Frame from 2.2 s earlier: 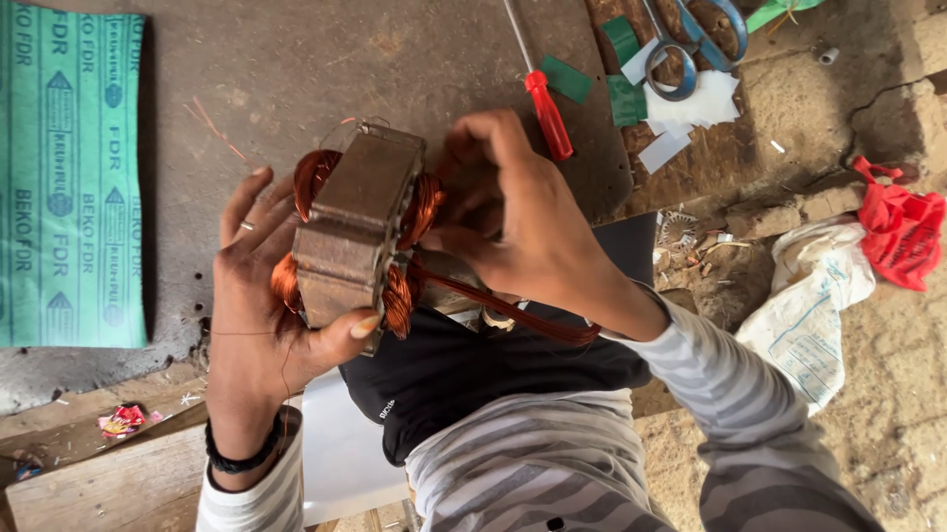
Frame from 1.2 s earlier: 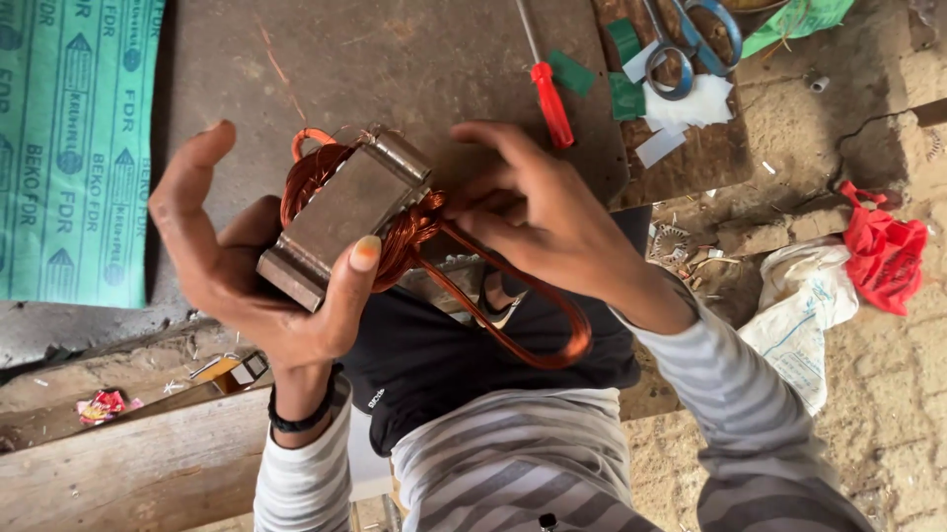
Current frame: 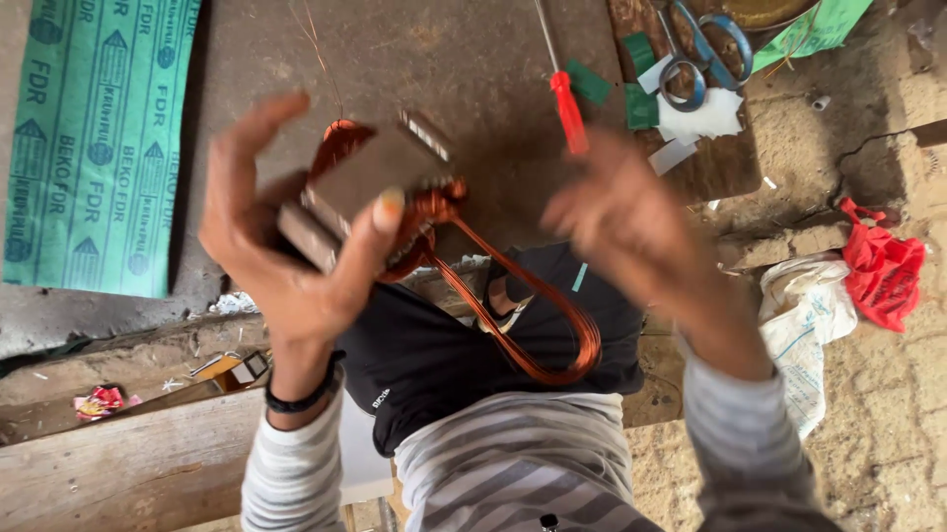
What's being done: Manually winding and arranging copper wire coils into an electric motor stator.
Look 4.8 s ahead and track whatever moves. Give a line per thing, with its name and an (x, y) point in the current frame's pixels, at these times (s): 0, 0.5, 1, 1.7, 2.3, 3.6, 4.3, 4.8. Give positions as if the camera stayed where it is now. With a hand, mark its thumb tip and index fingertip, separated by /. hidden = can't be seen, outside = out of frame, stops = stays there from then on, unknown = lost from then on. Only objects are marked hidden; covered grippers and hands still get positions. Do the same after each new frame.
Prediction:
steel motor stator with copper windings: (370, 189) (377, 182) (395, 215) (411, 207) (422, 219) (421, 188) (421, 220) (421, 220)
copper wire coil loop: (521, 307) (509, 313) (551, 281) (576, 255) (576, 261) (568, 259) (569, 284) (526, 250)
left hand: (383, 193)/(298, 113) (407, 188)/(322, 114) (411, 237)/(278, 180) (313, 155)/(311, 69) (429, 216)/(473, 152) (451, 228)/(466, 180) (589, 391)/(609, 382) (487, 304)/(515, 304)
right hand: (582, 234)/(575, 141) (619, 345)/(541, 321) (674, 303)/(670, 323) (687, 284)/(678, 297) (674, 280)/(670, 298) (675, 290)/(669, 316) (659, 428)/(657, 388) (546, 238)/(578, 228)

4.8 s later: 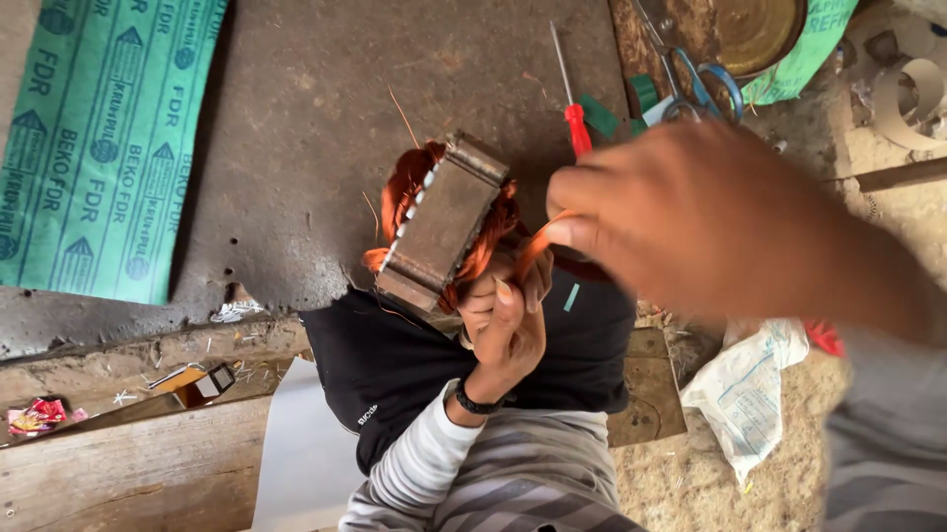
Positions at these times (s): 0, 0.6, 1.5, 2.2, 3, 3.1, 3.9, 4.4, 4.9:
steel motor stator with copper windings: (442, 223) (448, 216) (452, 226) (432, 234) (429, 249) (432, 248) (414, 247) stops
copper wire coil loop: (537, 248) (547, 229) (545, 210) (571, 238) (574, 192) (575, 195) (560, 221) stops
left hand: (505, 294)/(527, 298) (504, 304)/(524, 258) (344, 274)/(355, 227) (386, 272)/(431, 247) (411, 274)/(425, 262) (425, 268)/(446, 247) (389, 253)/(412, 221) (376, 251)/(372, 256) (398, 244)/(406, 218)
right hand: (567, 231)/(591, 226) (501, 277)/(484, 189) (511, 227)/(486, 168) (542, 336)/(549, 323) (544, 232)/(563, 236) (545, 234)/(569, 236) (530, 261)/(532, 244) (519, 252)/(516, 242) (521, 255)/(524, 244)

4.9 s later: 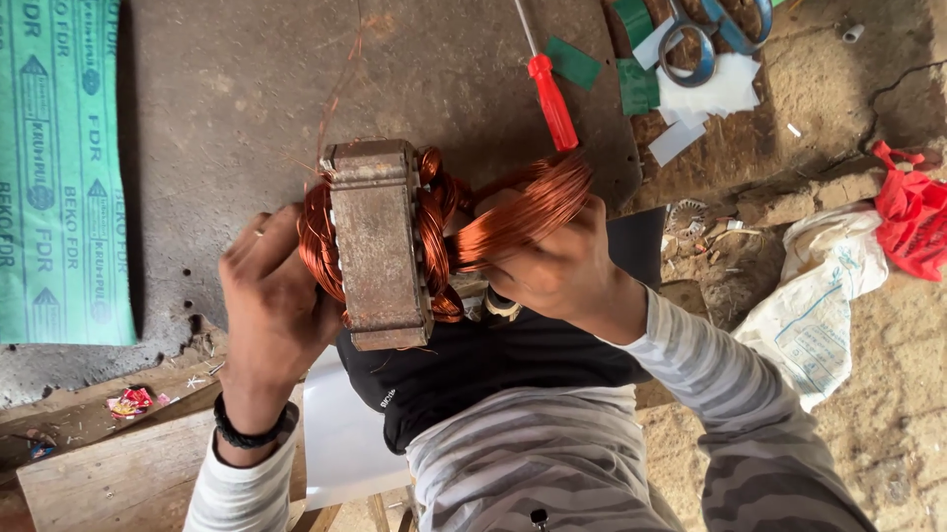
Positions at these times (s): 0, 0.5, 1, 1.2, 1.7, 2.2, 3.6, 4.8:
white insulation paper strip: (676, 140) (676, 140) (676, 140) (676, 140) (684, 176) (678, 196) hidden hidden
left hand: (344, 262)/(342, 236) (341, 267)/(350, 228) (357, 270)/(358, 242) (349, 271)/(356, 247) (345, 278)/(352, 244) (342, 273)/(350, 241) (341, 280)/(344, 263) (344, 265)/(345, 231)
right hand: (484, 252)/(480, 243) (488, 254)/(478, 239) (468, 218)/(449, 184) (508, 243)/(497, 228) (695, 204)/(664, 180) (695, 186)/(690, 182) (489, 244)/(492, 247) (418, 324)/(448, 310)

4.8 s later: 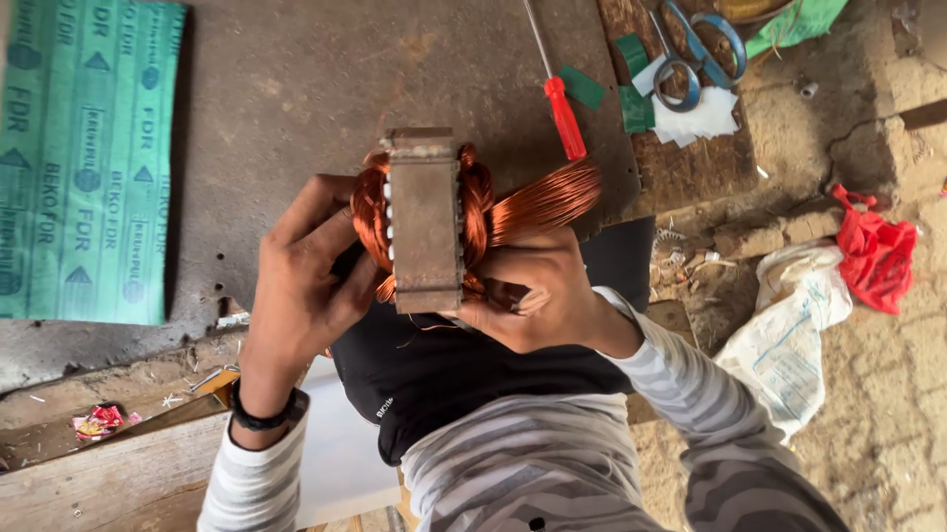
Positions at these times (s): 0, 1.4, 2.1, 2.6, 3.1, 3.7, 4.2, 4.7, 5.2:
steel motor stator with copper windings: (425, 220) (391, 205) (406, 213) (406, 203) (410, 202) (408, 202) (406, 202) (414, 200) (417, 207)
copper wire coil loop: (545, 202) (491, 284) (481, 346) (477, 350) (483, 345) (482, 349) (482, 353) (486, 347) (497, 331)
left hand: (384, 245)/(389, 212) (344, 223)/(379, 220) (336, 215)/(385, 165) (346, 219)/(381, 143) (365, 232)/(403, 125) (351, 229)/(402, 114) (326, 232)/(332, 183) (357, 231)/(379, 153) (360, 242)/(368, 165)
right hand: (450, 304)/(477, 294) (494, 214)/(510, 180) (477, 245)/(485, 245) (473, 244)/(491, 254) (477, 243)/(479, 240) (474, 239)/(474, 236) (475, 239)/(469, 231) (447, 278)/(449, 258) (513, 251)/(522, 245)

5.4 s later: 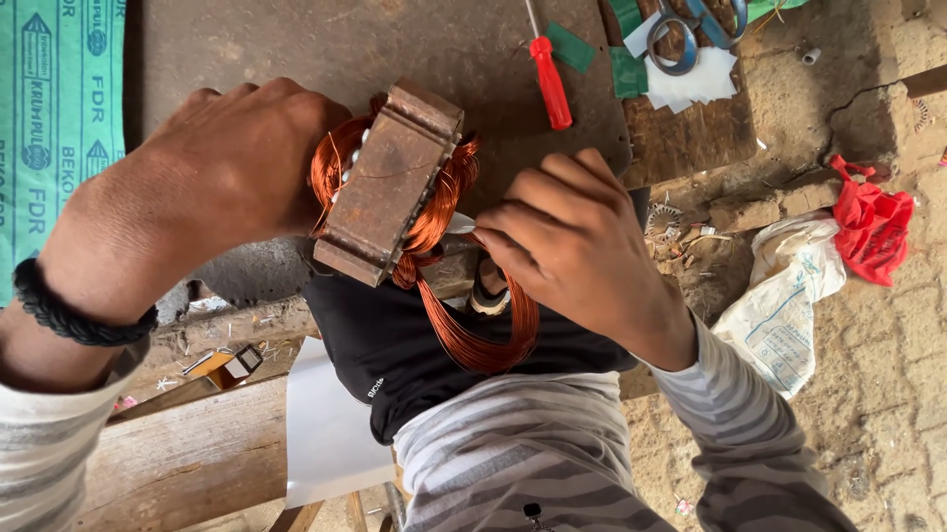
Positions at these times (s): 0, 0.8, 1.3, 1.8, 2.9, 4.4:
steel motor stator with copper windings: (388, 182) (391, 185) (390, 185) (378, 174) (375, 203) (395, 213)
copper wire coil loop: (479, 315) (481, 325) (477, 331) (457, 319) (517, 179) (537, 155)
red-handled screwdriver: (545, 62) (545, 62) (545, 62) (545, 62) (551, 17) (572, 22)
left hand: (329, 221)/(344, 146) (324, 220)/(343, 146) (295, 191)/(346, 132) (333, 221)/(367, 157) (336, 205)/(335, 175) (373, 199)/(331, 170)
right hand: (480, 238)/(493, 227) (462, 221)/(470, 212) (463, 238)/(459, 221) (392, 282)/(375, 227) (551, 9)/outside (481, 236)/(487, 225)

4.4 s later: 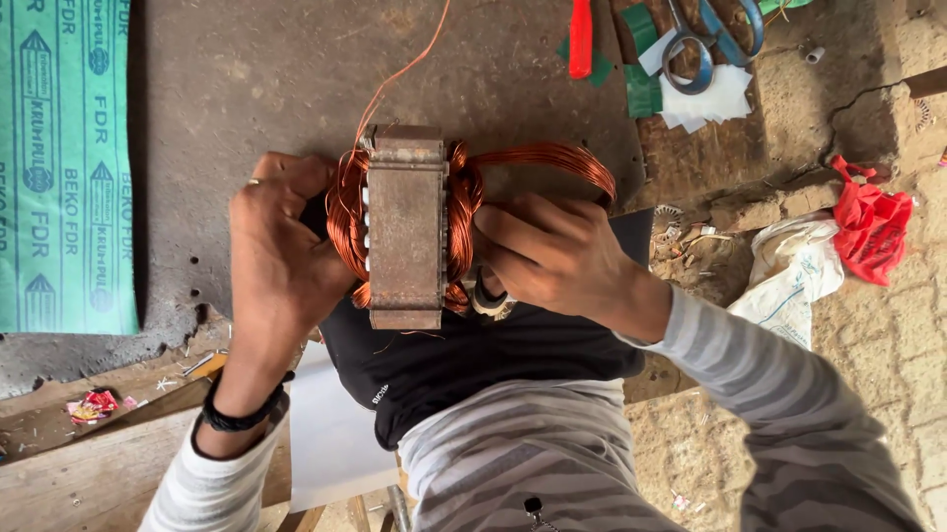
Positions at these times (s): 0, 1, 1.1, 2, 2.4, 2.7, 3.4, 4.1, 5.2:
steel motor stator with copper windings: (405, 228) (385, 215) (384, 215) (386, 212) (390, 225) (396, 238) (386, 225) (386, 227) (389, 234)
left hand: (384, 214)/(343, 185) (372, 210)/(345, 184) (366, 210)/(344, 187) (340, 266)/(319, 275) (322, 247)/(345, 258) (346, 238)/(354, 243) (368, 209)/(351, 182) (361, 224)/(359, 227) (369, 240)/(374, 223)
right hand: (490, 250)/(496, 240) (571, 197)/(579, 132) (558, 208)/(574, 142) (464, 250)/(465, 238) (482, 225)/(498, 211) (467, 238)/(485, 226) (466, 226)/(466, 217) (471, 231)/(471, 223) (460, 235)/(470, 226)

